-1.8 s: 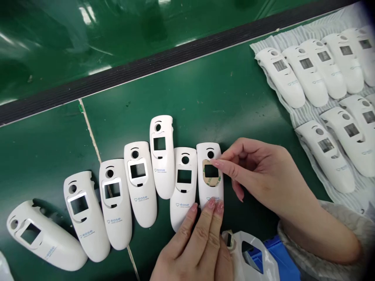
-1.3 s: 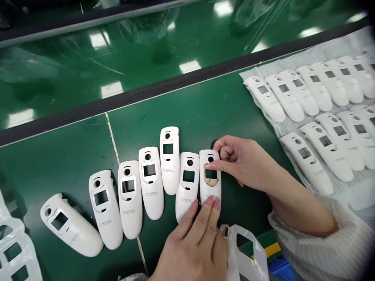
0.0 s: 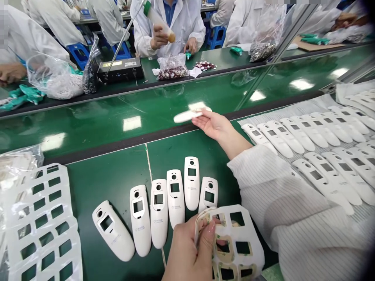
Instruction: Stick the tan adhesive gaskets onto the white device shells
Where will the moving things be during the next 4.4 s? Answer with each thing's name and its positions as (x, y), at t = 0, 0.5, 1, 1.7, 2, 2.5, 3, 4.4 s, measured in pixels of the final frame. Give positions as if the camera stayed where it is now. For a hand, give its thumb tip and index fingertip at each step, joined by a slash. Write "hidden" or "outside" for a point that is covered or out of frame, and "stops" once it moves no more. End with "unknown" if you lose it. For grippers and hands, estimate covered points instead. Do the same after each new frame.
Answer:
white device shell: (191, 115) (136, 130) stops
white device shell: (209, 197) (209, 197) (209, 197) (209, 197) (209, 197) (209, 197) (209, 202) (216, 205)
white backing sheet of tan gaskets: (231, 244) (213, 236) (208, 244) (208, 238) (207, 235) (213, 229) (244, 267) (249, 260)
left hand: (218, 218)/(225, 226) (202, 208)/(206, 225) (206, 215)/(206, 233) (208, 217)/(211, 225) (206, 214)/(208, 226) (204, 214)/(208, 230) (218, 250)/(221, 240) (225, 250)/(228, 258)
right hand: (201, 108)/(196, 113) (225, 215)/(220, 200) (218, 234)/(212, 216) (224, 234)/(218, 222) (228, 237)/(220, 228) unknown

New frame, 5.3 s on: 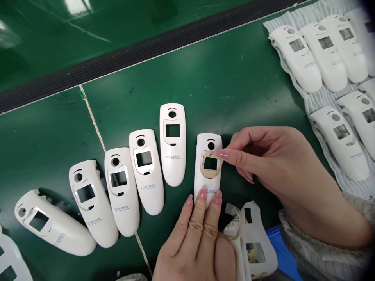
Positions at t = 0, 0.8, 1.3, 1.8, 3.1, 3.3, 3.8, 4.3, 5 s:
white device shell: (208, 171) (208, 171) (207, 171) (206, 171) (219, 161) (199, 80) outside stops
white backing sheet of tan gaskets: (249, 242) (250, 243) (250, 244) (251, 244) (252, 256) (239, 265) hidden outside outside
tan adhesive gasket: (211, 165) (212, 164) (211, 164) (211, 164) (224, 160) (213, 44) hidden hidden hidden
left hand: (216, 233)/(220, 229) (219, 235)/(218, 230) (221, 235)/(217, 228) (218, 233)/(218, 231) (218, 255)/(220, 247) (199, 247)/(194, 266) unknown
right hand: (214, 152)/(229, 161) (213, 155)/(231, 162) (213, 155)/(230, 161) (211, 155)/(230, 162) (218, 150)/(237, 131) (217, 6)/(242, 23) unknown

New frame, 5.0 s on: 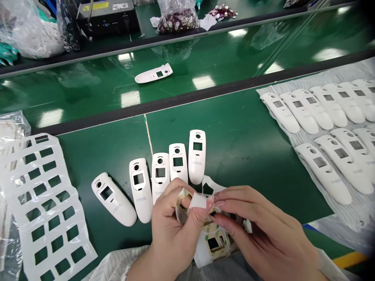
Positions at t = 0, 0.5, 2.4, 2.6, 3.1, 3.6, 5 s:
white backing sheet of tan gaskets: (211, 226) (212, 222) (225, 232) (225, 224) (230, 194) (233, 197) hidden
tan adhesive gasket: hidden hidden (244, 199) (206, 143) (199, 130) (198, 133) (196, 135)
left hand: (206, 200)/(202, 221) (211, 204)/(212, 218) (210, 200)/(203, 220) (207, 210)/(210, 215) (207, 191)/(207, 197) (220, 205)/(217, 200) unknown
right hand: (222, 212)/(216, 213) (224, 209)/(223, 213) (237, 191)/(252, 196) (209, 134)/(217, 141) (203, 125)/(211, 134) (204, 130)/(213, 138) (201, 133)/(209, 140)

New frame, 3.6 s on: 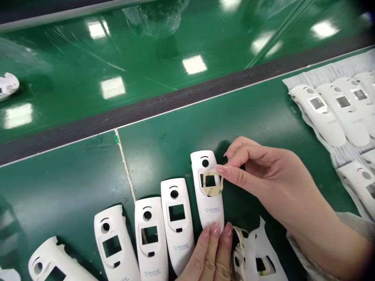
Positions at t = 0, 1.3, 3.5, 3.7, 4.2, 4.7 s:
white device shell: (208, 191) hidden (208, 194) (209, 194) (220, 192) (115, 29)
white backing sheet of tan gaskets: (259, 254) hidden (259, 264) (257, 258) outside hidden
tan adhesive gasket: (212, 182) (208, 184) (207, 183) (208, 184) (223, 182) (128, 29)
right hand: (217, 165)/(233, 177) (212, 169)/(228, 180) (213, 170)/(226, 180) (209, 170)/(220, 167) (207, 165)/(225, 149) (190, 66)/(203, 68)

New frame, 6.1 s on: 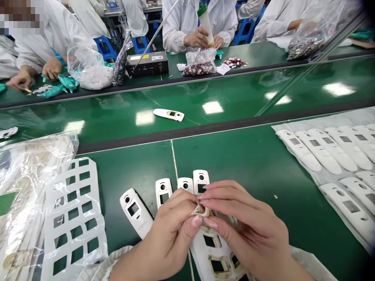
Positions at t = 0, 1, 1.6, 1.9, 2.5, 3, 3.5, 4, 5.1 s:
white backing sheet of tan gaskets: (214, 246) (211, 246) (212, 241) (212, 239) (213, 237) (212, 240) (224, 246) (233, 244) (224, 228)
tan adhesive gasket: hidden hidden hidden hidden hidden (211, 213) (207, 197) (204, 187) (203, 190)
left hand: (200, 218)/(209, 230) (200, 226)/(215, 224) (205, 227)/(219, 218) (204, 226)/(216, 219) (204, 224)/(214, 220) (197, 223)/(213, 218) (200, 212)/(215, 229) (227, 238)/(219, 240) (211, 224)/(218, 228)
right hand: (209, 215)/(201, 211) (205, 221)/(202, 207) (215, 221)/(210, 212) (214, 221)/(210, 208) (216, 219)/(217, 208) (217, 219)/(217, 224) unknown

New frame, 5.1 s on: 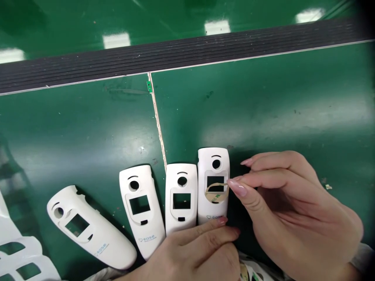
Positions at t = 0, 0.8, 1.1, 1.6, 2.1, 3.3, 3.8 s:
white backing sheet of tan gaskets: (255, 272) (257, 276) (259, 278) (255, 276) outside (257, 276) (259, 275)
tan adhesive gasket: (217, 191) (228, 193) (223, 192) (245, 211) (248, 206) (217, 190) (217, 189)
left hand: (232, 268)/(235, 249) (247, 275)/(237, 257) (247, 273)/(235, 258) (248, 279)/(232, 267) outside/(230, 272) (242, 270)/(232, 263) (241, 272)/(230, 263)
right hand: (235, 176)/(237, 185) (232, 187)/(246, 182) (230, 196)/(247, 185) (249, 198)/(266, 207) (241, 191)/(249, 188) (236, 176)/(238, 186) (235, 175)/(235, 186)

